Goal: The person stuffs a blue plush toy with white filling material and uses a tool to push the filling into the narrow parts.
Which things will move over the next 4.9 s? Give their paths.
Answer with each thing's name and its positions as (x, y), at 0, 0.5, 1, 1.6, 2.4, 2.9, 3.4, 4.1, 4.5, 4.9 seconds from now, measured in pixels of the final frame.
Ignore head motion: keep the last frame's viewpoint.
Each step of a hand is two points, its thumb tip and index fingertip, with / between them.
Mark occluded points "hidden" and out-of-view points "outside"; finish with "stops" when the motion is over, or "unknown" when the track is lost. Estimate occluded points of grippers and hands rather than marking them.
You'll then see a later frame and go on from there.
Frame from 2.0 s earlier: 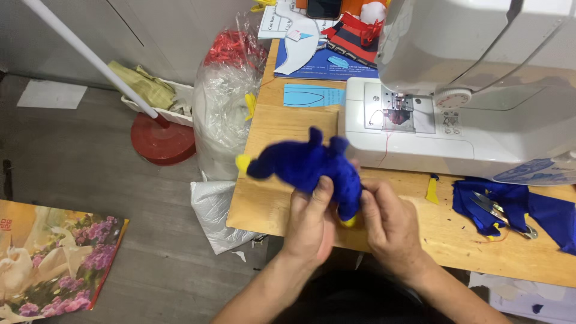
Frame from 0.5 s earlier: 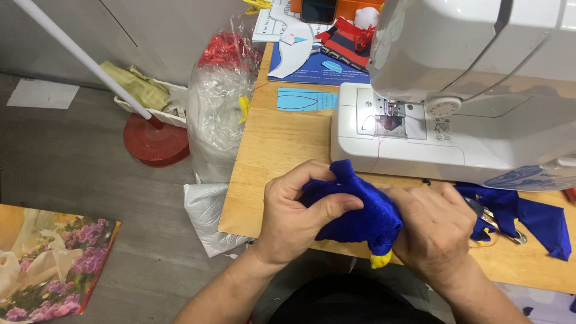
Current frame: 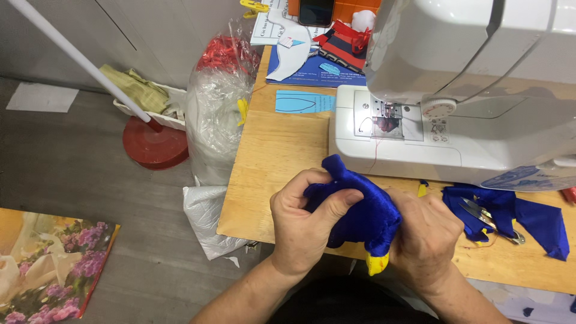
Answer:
blue plush toy with yellow tips: (362, 214) (353, 206) (345, 212) (348, 217) (351, 216) (353, 210) (352, 215) (356, 208) (349, 207) (342, 207)
long metal tweezers: hidden hidden (504, 221) (442, 236) (397, 214) (401, 211) (397, 209) (403, 211) (397, 207) (391, 202)
left hand: (358, 194)/(339, 189) (342, 186)/(332, 173) (317, 205)/(319, 178) (337, 219)/(335, 189) (343, 210)/(328, 200) (351, 204)/(339, 193) (353, 199)/(342, 198) (359, 195)/(346, 187) (346, 193)/(346, 175) (337, 193)/(331, 187)
right hand: (384, 207)/(380, 192) (390, 202)/(379, 193) (506, 224)/(523, 211) (398, 233)/(411, 224) (400, 211)/(401, 209) (399, 211)/(404, 209) (396, 208)/(399, 211) (383, 202)/(385, 205) (375, 202)/(374, 200) (386, 196)/(384, 199)

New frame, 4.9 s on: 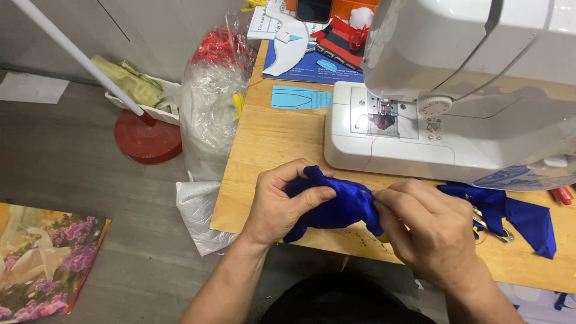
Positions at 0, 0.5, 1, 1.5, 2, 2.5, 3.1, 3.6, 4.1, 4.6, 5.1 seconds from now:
blue plush toy with yellow tips: (337, 205) (338, 205) (340, 205) (342, 203) (344, 207) (335, 196) (326, 193) (306, 180) (270, 168) (264, 163) (271, 154)
left hand: (333, 191)/(327, 184) (335, 190)/(325, 178) (334, 190)/(325, 174) (341, 188)/(331, 173) (344, 190)/(335, 181) (329, 180)/(319, 171) (306, 171)/(305, 168) (308, 168)/(307, 124) (230, 118)/(235, 120) (245, 124)/(236, 117) (237, 114)/(232, 107)
right hand: (381, 195)/(379, 198) (379, 197)/(379, 201) (391, 203)/(391, 204) (384, 199)/(383, 200) (384, 200)/(381, 204) (385, 202)/(382, 200) (399, 203)/(394, 192) (318, 183)/(310, 155) (310, 173)/(299, 170) (305, 165)/(302, 166) (308, 161)/(308, 161)

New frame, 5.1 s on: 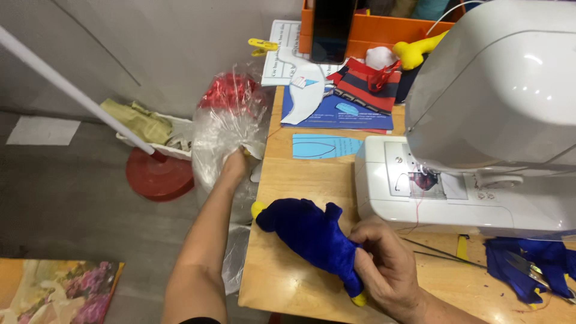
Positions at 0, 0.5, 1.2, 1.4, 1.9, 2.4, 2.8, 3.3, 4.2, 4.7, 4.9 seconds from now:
blue plush toy with yellow tips: (311, 237) (306, 245) (322, 233) (323, 229) (334, 224) (336, 214) (339, 216) (330, 212) (344, 229) (341, 235) (353, 261)
clump of white stuffing: hidden hidden (216, 163) (238, 215) (329, 281) (354, 289) (318, 261) (333, 264) (348, 282) (336, 312) (335, 316)
left hand: (254, 159)/(247, 150) (248, 169)/(253, 166) (216, 165)/(205, 148) (237, 211)/(237, 194) (323, 293)/(305, 242) (348, 295)/(359, 281) (325, 252)/(295, 231) (327, 276)/(315, 240) (332, 277)/(338, 273) (333, 281)/(338, 273) (331, 301)/(330, 320)
right hand: (355, 246)/(354, 244) (351, 251)/(347, 252) (356, 245)/(362, 249) (356, 241)/(361, 239) (354, 257)/(356, 253) (350, 254)/(351, 246) (340, 252)/(338, 246) (344, 249)/(340, 242) (348, 265)/(347, 265) (338, 302)/(334, 295) outside/(390, 291)

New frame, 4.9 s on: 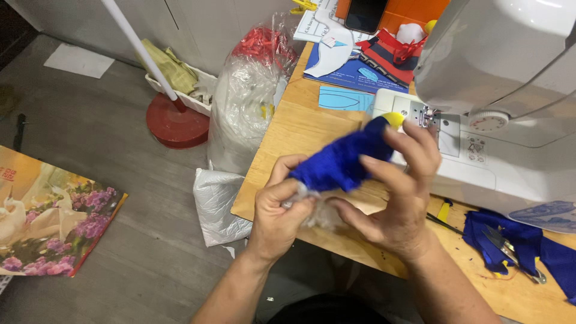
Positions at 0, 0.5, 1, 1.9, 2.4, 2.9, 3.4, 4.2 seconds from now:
blue plush toy with yellow tips: (342, 164) (335, 198) (342, 195) (335, 209) (330, 212) (328, 214) (339, 203) (342, 201)
clump of white stuffing: (315, 207) (320, 240) (323, 238) (293, 230) (301, 231) (325, 242) (332, 232) (320, 215)
left hand: (315, 196)/(311, 208) (318, 236)/(333, 219) (311, 190)/(344, 159) (305, 208)/(311, 192) (297, 208)/(300, 208) (323, 255)/(306, 228) (346, 256)/(341, 195) (306, 202)/(312, 194)
right hand: (334, 200)/(368, 159) (325, 212)/(328, 188) (328, 209)/(329, 184) (347, 197)/(333, 185) (336, 202)/(325, 191) (332, 207)/(321, 200) (338, 205)/(328, 195) (336, 193)/(327, 188)

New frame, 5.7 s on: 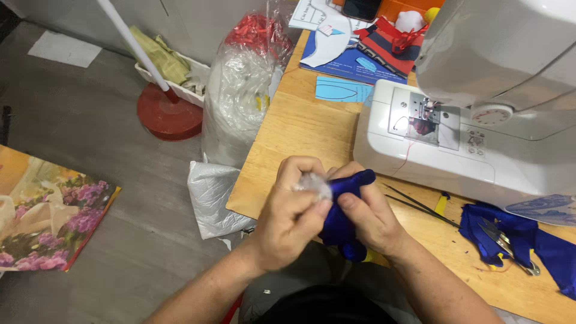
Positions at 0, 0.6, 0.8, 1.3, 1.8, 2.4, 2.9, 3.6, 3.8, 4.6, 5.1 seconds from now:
blue plush toy with yellow tips: (338, 214) (345, 212) (337, 220) (328, 235) (326, 229) (355, 219) (354, 238) (362, 252) (364, 255) (369, 251) (372, 257)
long metal tweezers: (420, 205) (420, 205) (420, 205) (420, 205) (411, 206) (502, 272) (456, 271) (429, 272) (418, 276) (449, 265) (447, 287)
clump of white stuffing: (314, 187) (324, 202) (320, 202) (305, 241) (333, 239) (377, 227) (384, 234) (395, 248) (394, 250) (399, 238) (400, 254)
left hand: (325, 203)/(317, 218) (324, 217)/(323, 215) (345, 261)/(327, 196) (314, 219)/(319, 171) (298, 217)/(311, 182) (351, 233)/(338, 196) (357, 251)/(356, 218) (369, 265)/(370, 233) (376, 267)/(372, 242) (370, 244)/(370, 228) (366, 245)/(370, 228)
right hand: (344, 197)/(332, 188) (354, 188)/(338, 184) (345, 188)/(327, 186) (337, 235)/(350, 178) (416, 222)/(415, 196) (481, 268)/(512, 269) (461, 288)/(473, 284) (444, 285)/(444, 290) (427, 293)/(424, 292) (459, 288)/(471, 286) (466, 315)/(473, 303)

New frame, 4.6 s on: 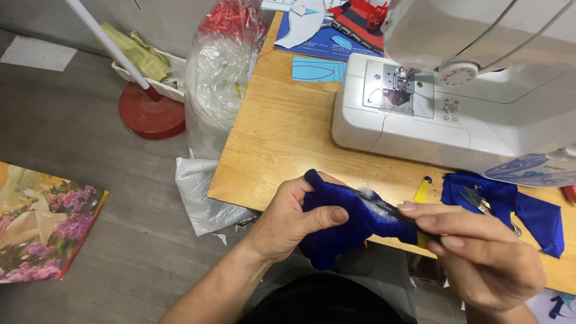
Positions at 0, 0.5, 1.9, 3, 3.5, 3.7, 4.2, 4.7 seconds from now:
blue plush toy with yellow tips: (347, 221) (349, 227) (348, 223) (356, 236) (349, 219) (352, 222) (351, 226) (353, 235)
long metal tweezers: (423, 226) (421, 246) (454, 237) hidden (462, 226) (457, 229) (425, 233) hidden
clump of white stuffing: (374, 205) (376, 219) (365, 207) (389, 229) (372, 207) (378, 213) (379, 210) (387, 229)
left hand: (345, 213)/(347, 199) (342, 214)/(347, 199) (332, 206)/(342, 193) (364, 230)/(360, 214) (344, 207)/(341, 189) (352, 212)/(347, 188) (353, 213)/(344, 194) (364, 221)/(355, 210)
right hand: (435, 247)/(444, 243) (441, 271)/(446, 259) (461, 250)/(483, 239) (422, 247)/(400, 229) (464, 233)/(481, 223) (456, 233)/(464, 228) (427, 247)/(440, 243) (420, 258)/(402, 235)

